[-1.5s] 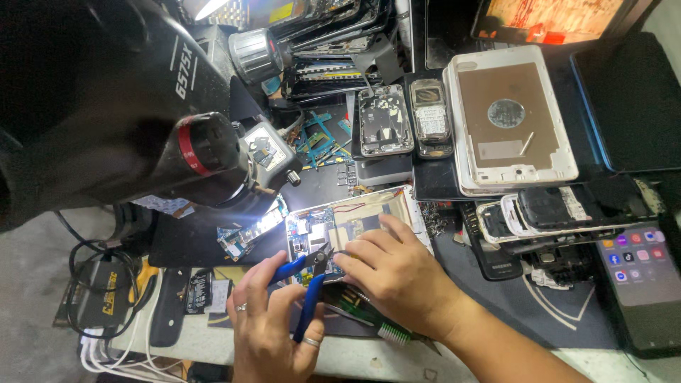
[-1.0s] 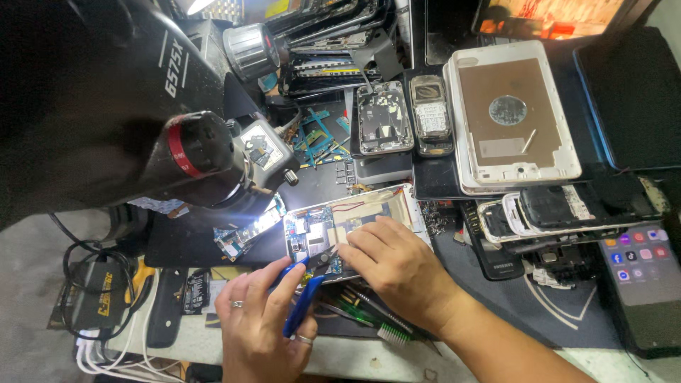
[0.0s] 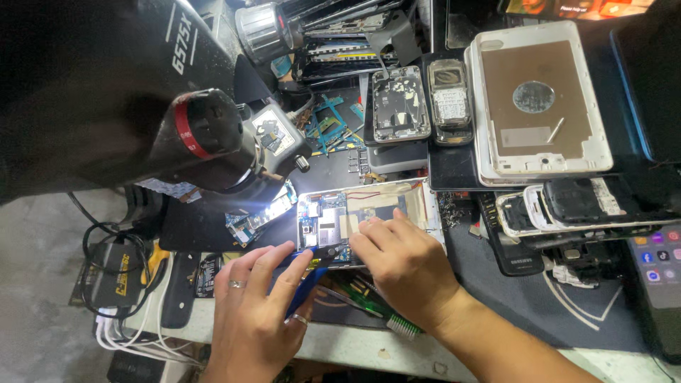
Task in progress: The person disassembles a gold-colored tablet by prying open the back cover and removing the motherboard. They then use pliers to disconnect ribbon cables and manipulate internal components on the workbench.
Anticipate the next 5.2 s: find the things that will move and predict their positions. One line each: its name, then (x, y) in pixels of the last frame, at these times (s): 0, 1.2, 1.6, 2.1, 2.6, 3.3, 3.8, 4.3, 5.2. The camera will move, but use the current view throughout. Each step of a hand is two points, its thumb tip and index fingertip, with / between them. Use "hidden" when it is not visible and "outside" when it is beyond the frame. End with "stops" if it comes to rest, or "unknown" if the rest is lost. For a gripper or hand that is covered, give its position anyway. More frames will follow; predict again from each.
blue-handled cutting pliers: (310, 272) (312, 273) (310, 274) (303, 278) (304, 274) (315, 263) (294, 273) (300, 271) (305, 270)
left hand: (309, 297)/(306, 252) (309, 297)/(308, 254) (306, 300)/(309, 255) (303, 299)/(302, 257) (301, 304)/(303, 256) (289, 290)/(308, 251) (286, 299)/(295, 254) (288, 301)/(301, 256) (305, 292)/(302, 254)
right hand: (369, 249)/(358, 237) (366, 248)/(355, 240) (366, 248)/(357, 243) (367, 246)/(354, 240) (352, 246)/(351, 238) (352, 246)/(352, 235) (352, 248)/(352, 240) (353, 247)/(354, 241) (360, 249)/(360, 241)

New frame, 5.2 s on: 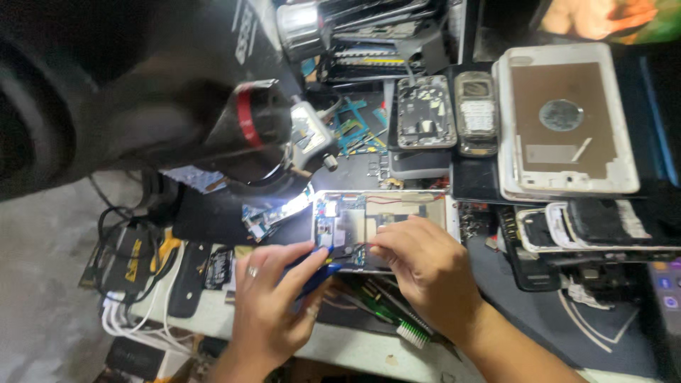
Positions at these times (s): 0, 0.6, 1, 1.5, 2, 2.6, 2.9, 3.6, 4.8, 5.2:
blue-handled cutting pliers: (322, 267) (322, 265) (303, 254) (303, 244) (303, 247) (307, 241) (323, 213) (325, 205) (327, 208) (332, 207)
yellow taped strip with wires: hidden (379, 237) (376, 240) (446, 205) (536, 161) (546, 151) stops
loose blue circuit board with metal shields: (279, 213) (272, 229) (246, 223) stops
left hand: (320, 289)/(322, 251) (324, 281)/(319, 251) (308, 269)/(302, 237) (311, 252)/(297, 227) (309, 256)/(296, 232) (314, 255)/(307, 230) (323, 238)/(324, 210) (329, 239)/(330, 209) (327, 242)/(329, 211) (335, 238)/(332, 210)
right hand: (378, 250)/(380, 241) (398, 233)/(390, 223) (396, 234)/(388, 226) (432, 223)/(423, 199) (544, 138)/(543, 136) (368, 206)/(374, 198) (366, 208)/(372, 205) (370, 200)/(379, 198) stops

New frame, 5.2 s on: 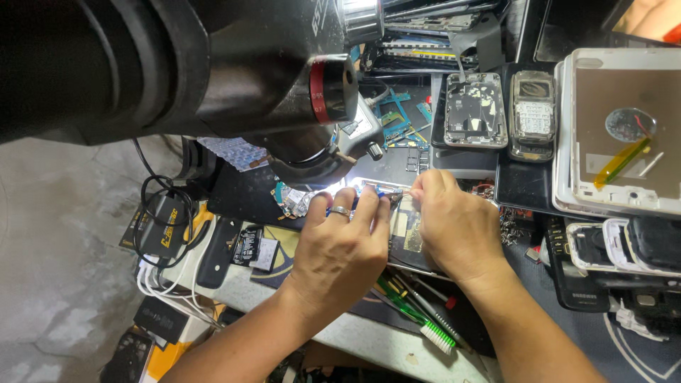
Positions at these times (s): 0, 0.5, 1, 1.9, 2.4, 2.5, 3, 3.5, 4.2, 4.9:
left hand: (376, 227)/(376, 198) (375, 223)/(374, 200) (376, 229)/(372, 204) (382, 230)/(377, 224) (382, 226)/(380, 199) (380, 228)/(380, 199) (374, 235)/(380, 210) (378, 225)/(377, 200) stops
right hand: (414, 190)/(424, 190) (420, 183)/(425, 189) (412, 197)/(425, 195) (414, 193)/(428, 192) (415, 193)/(425, 192) (415, 193)/(426, 195) (418, 190)/(427, 194) (418, 190)/(427, 193) (417, 189)/(426, 193) (432, 184)/(438, 186)

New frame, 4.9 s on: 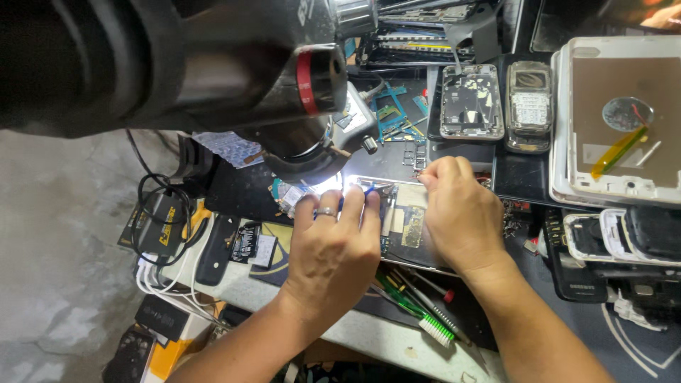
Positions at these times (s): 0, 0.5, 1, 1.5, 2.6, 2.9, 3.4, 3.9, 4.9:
blue-handled cutting pliers: (368, 194) (340, 242) (321, 244) (327, 242) (325, 242) (319, 243) (313, 242) (314, 241) (343, 252)
left hand: (367, 226)/(368, 193) (345, 258)/(336, 233) (338, 254)/(318, 229) (342, 252)/(322, 229) (340, 252)/(322, 230) (333, 252)/(316, 229) (329, 250)/(308, 226) (329, 247)/(308, 226) (331, 283)/(343, 253)
right hand: (426, 178)/(432, 180) (490, 164)/(476, 151) (618, 158)/(620, 181) (596, 145)/(621, 144) (660, 155)/outside (585, 156)/(621, 143) (379, 264)/(378, 223) (389, 258)/(394, 250) (389, 261)/(394, 256)

